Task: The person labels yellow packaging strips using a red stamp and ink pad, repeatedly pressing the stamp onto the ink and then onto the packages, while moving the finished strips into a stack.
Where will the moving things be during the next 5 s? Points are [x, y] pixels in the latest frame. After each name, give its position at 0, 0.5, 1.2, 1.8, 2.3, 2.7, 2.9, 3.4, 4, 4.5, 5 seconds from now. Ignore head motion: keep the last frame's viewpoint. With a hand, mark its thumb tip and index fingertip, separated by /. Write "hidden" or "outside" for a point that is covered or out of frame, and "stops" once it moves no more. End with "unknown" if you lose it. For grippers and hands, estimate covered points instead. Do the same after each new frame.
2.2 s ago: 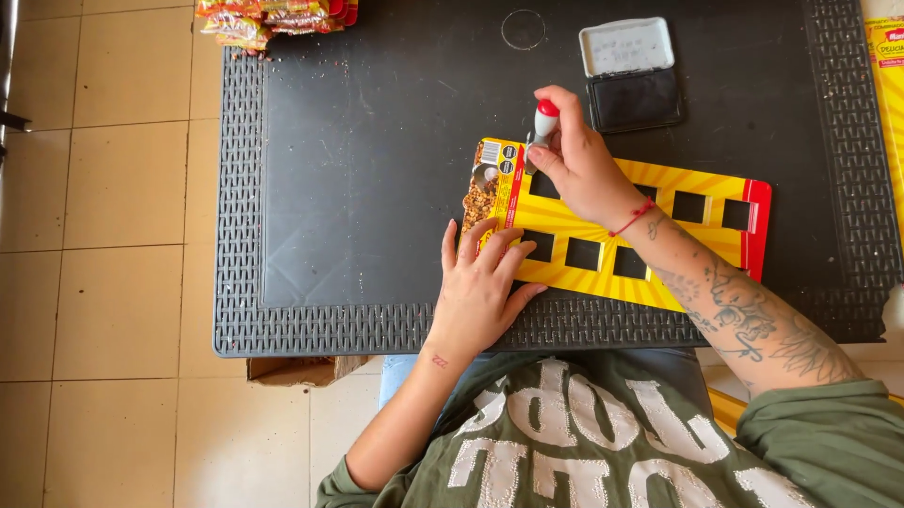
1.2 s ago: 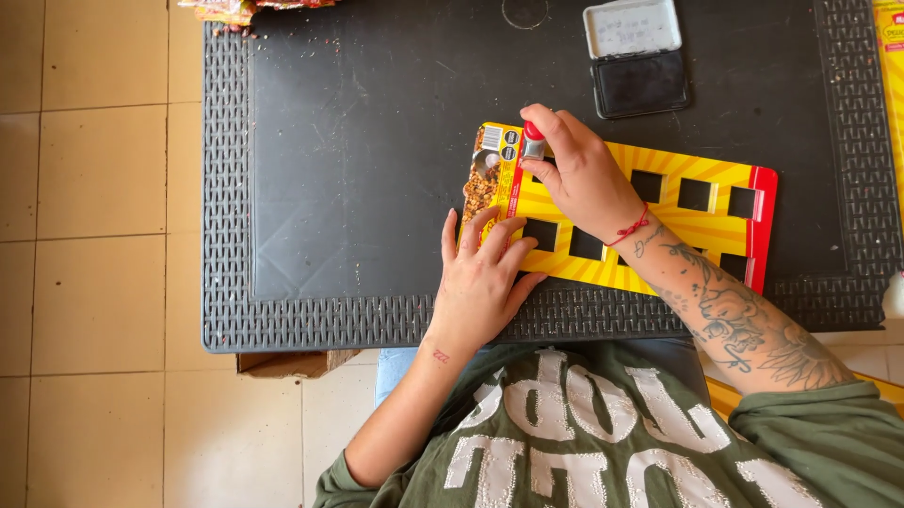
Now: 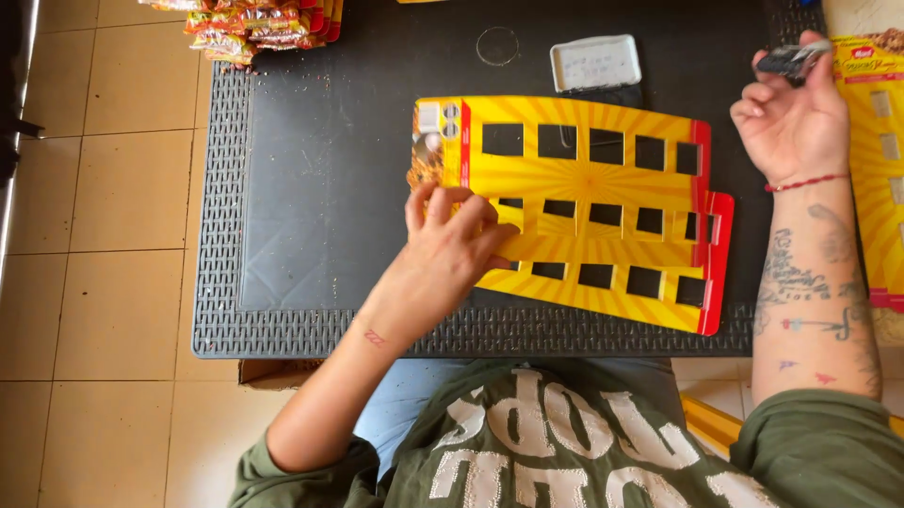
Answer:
red-topped hand stamp: [794, 61] [769, 65] [552, 124] [514, 136] [497, 162] [498, 164] [496, 163] [614, 94] [707, 50] [748, 80] [732, 85]
yellow packaging strip: [562, 181] outside outside outside outside outside outside outside outside hidden hidden
yellow packaging strip: [582, 275] [582, 275] [582, 275] [582, 275] [582, 275] [582, 275] [582, 275] [582, 275] [579, 238] outside outside
left hand: [502, 254]/[512, 232] outside [532, 310]/[529, 268] [523, 308]/[521, 271] [520, 306]/[521, 269] [519, 304]/[521, 269] [519, 304]/[521, 268] [504, 282]/[512, 265] [494, 269]/[516, 259] [521, 5]/outside [504, 161]/[523, 102]
right hand: [825, 52]/[810, 37] [788, 63]/[793, 45] [550, 136]/[549, 86] [504, 154]/[509, 105] [490, 180]/[483, 134] [492, 181]/[486, 136] [492, 181]/[484, 135] [601, 102]/[633, 72] [694, 62]/[723, 29] [778, 72]/[773, 68] [735, 77]/[753, 70]

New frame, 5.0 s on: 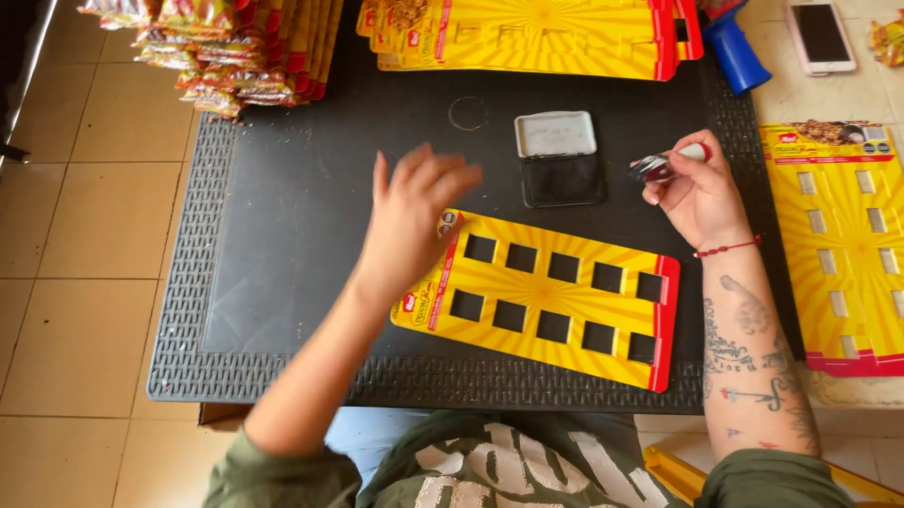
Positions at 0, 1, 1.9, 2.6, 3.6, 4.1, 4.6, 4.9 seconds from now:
red-topped hand stamp: [667, 164] [457, 217] [567, 152] hidden [527, 191] [468, 214] [465, 215] [506, 176]
yellow packaging strip: [537, 296] [537, 296] [537, 296] [510, 190] [493, 51] stops
left hand: [462, 222]/[478, 171] [474, 354]/[477, 325] [471, 344]/[476, 318] [408, 254]/[452, 219] [498, 357]/[494, 321] [490, 360]/[485, 333] [481, 350]/[473, 313] [467, 347]/[463, 319]
right hand: [669, 157]/[684, 153] [446, 224]/[452, 215] [559, 140]/[583, 144] [707, 130]/[673, 127] [519, 189]/[529, 181] [460, 216]/[463, 206] [458, 217]/[459, 215] [506, 167]/[518, 168]

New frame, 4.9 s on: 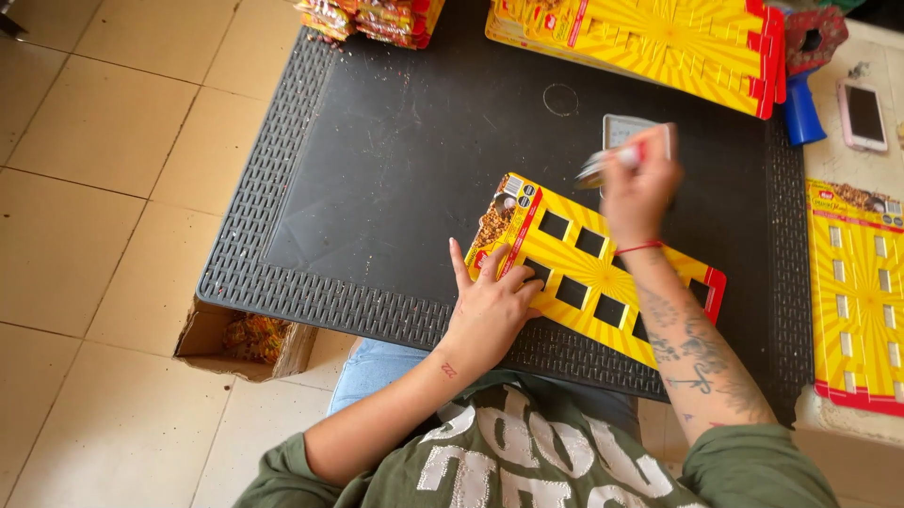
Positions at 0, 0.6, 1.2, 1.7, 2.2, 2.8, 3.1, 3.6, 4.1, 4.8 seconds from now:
red-topped hand stamp: [612, 161] [682, 159] [852, 259] [605, 189] [557, 183] [554, 188] [615, 165] [664, 160] [770, 196] [746, 190]
yellow packaging strip: [593, 271] [604, 255] [643, 17] [644, 70] [644, 70] [644, 70] [644, 70] [644, 70] hidden hidden
yellow packaging strip: hidden hidden [608, 272] [608, 272] [608, 272] [608, 272] [608, 272] [616, 275] [713, 98] [649, 53]
left hand: [535, 313]/[538, 285] [521, 270]/[548, 266] [588, 47]/[598, 19] [567, 326]/[570, 273] [561, 325]/[555, 289] [541, 307]/[547, 283] [540, 302]/[536, 294] [550, 295]/[555, 292] [654, 140]/[698, 103] [582, 209]/[615, 172]
right hand: [614, 153]/[627, 156] [684, 153]/[694, 151] [864, 251]/[877, 262] [594, 184]/[605, 182] [546, 182]/[555, 179] [544, 185]/[553, 189] [605, 153]/[623, 158] [650, 161]/[671, 165] [789, 183]/[782, 193] [760, 177]/[761, 177]

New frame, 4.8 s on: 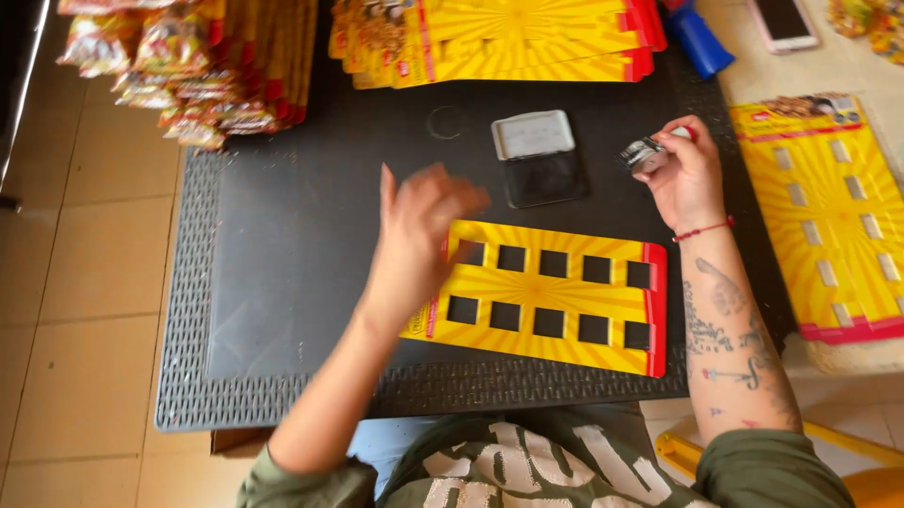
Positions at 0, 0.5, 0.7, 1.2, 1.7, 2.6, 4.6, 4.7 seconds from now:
red-topped hand stamp: [654, 150] [466, 213] [462, 218] [454, 225] [453, 223] [661, 125] [460, 220] [461, 220]
yellow packaging strip: [534, 295] [534, 295] [534, 295] [534, 295] [534, 295] [503, 258] [424, 135] [424, 135]
left hand: [472, 239]/[482, 197] [500, 355]/[494, 323] [497, 350]/[493, 320] [495, 348]/[491, 318] [497, 350]/[489, 319] [441, 303]/[471, 277] unknown
right hand: [662, 132]/[664, 132] [453, 205]/[465, 200] [450, 210]/[459, 204] [438, 222]/[447, 219] [440, 220]/[447, 221] [697, 92]/[675, 116] [446, 231]/[455, 209] [447, 230]/[456, 210]

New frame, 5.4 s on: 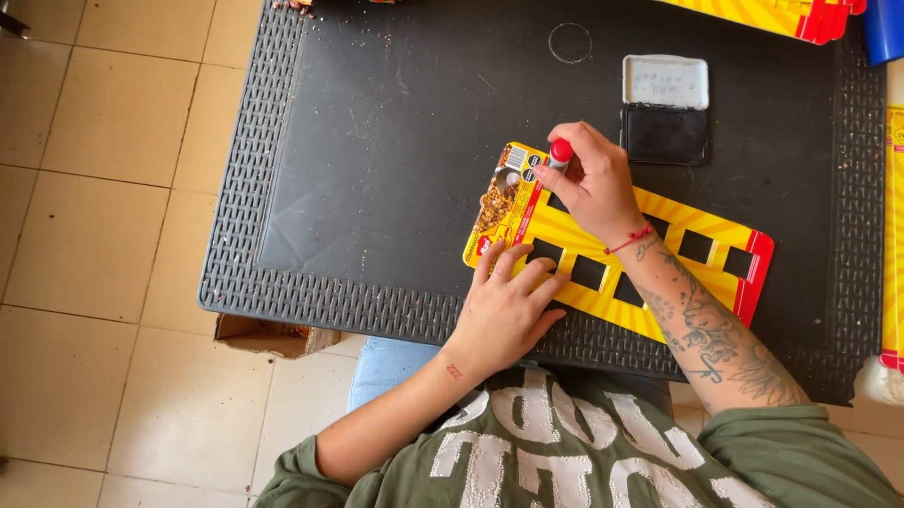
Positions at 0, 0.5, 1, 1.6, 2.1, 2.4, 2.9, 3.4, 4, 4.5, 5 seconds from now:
red-topped hand stamp: [559, 155] [711, 94] [812, 102] [809, 105] [676, 116] [671, 114] [720, 95] [658, 139] [552, 149] [548, 154] [658, 99]
yellow packaging strip: [619, 247] [621, 255] [679, 243] outside outside stops
left hand: [560, 307]/[561, 277] [550, 283]/[571, 266] [551, 258]/[635, 213] outside [635, 170]/[658, 61] [635, 172]/[655, 67] [635, 178]/[652, 66] [570, 327]/[565, 254] [569, 325]/[559, 265] [566, 317]/[555, 262] [525, 280]/[546, 265]
right hand: [538, 162]/[547, 137] [689, 98]/[726, 83] [819, 85]/[827, 87] [833, 91]/[828, 97] [649, 121]/[691, 108] [648, 118]/[693, 103] [712, 83]/[743, 89] [686, 121]/[663, 124] [532, 169]/[551, 134] [529, 170]/[544, 138] [653, 84]/[676, 78]

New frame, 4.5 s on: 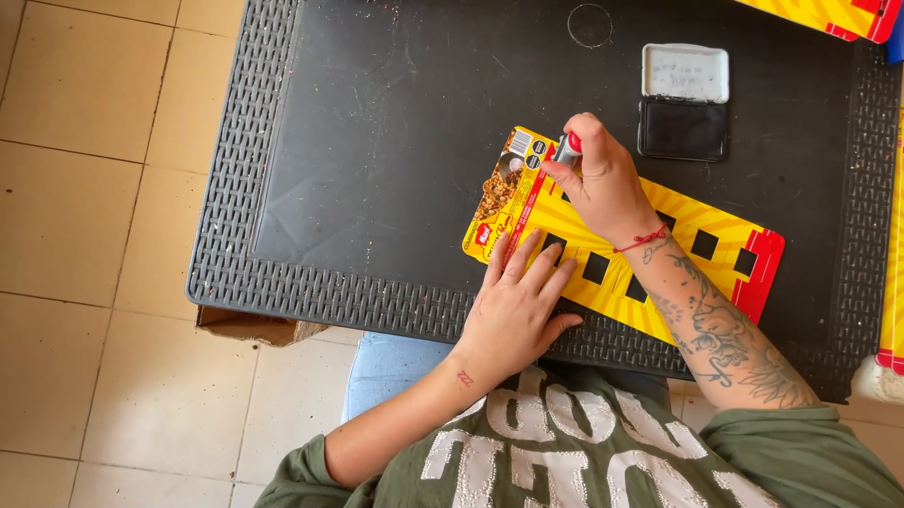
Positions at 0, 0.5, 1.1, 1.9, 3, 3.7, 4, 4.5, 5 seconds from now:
red-topped hand stamp: [568, 148] [691, 95] [766, 104] [819, 115] [574, 165] [742, 106] [718, 110] [841, 130] [791, 116]
yellow packaging strip: [614, 237] [614, 237] [640, 194] outside outside outside outside hidden hidden
yellow packaging strip: hidden hidden [638, 263] [638, 263] [638, 263] [638, 263] [656, 249] outside outside
left hand: [584, 321]/[573, 264] [539, 280]/[563, 265] [506, 253]/[589, 221] [637, 96]/[684, 40] [565, 305]/[574, 271] [550, 287]/[574, 279] [539, 271]/[584, 269] outside [588, 114]/[598, 85]
right hand: [547, 164]/[564, 131] [687, 79]/[711, 74] [744, 106]/[789, 90] [841, 99]/[845, 106] [562, 180]/[565, 152] [714, 114]/[759, 97] [695, 127]/[729, 103] [845, 125]/[871, 126] [774, 130]/[816, 94]

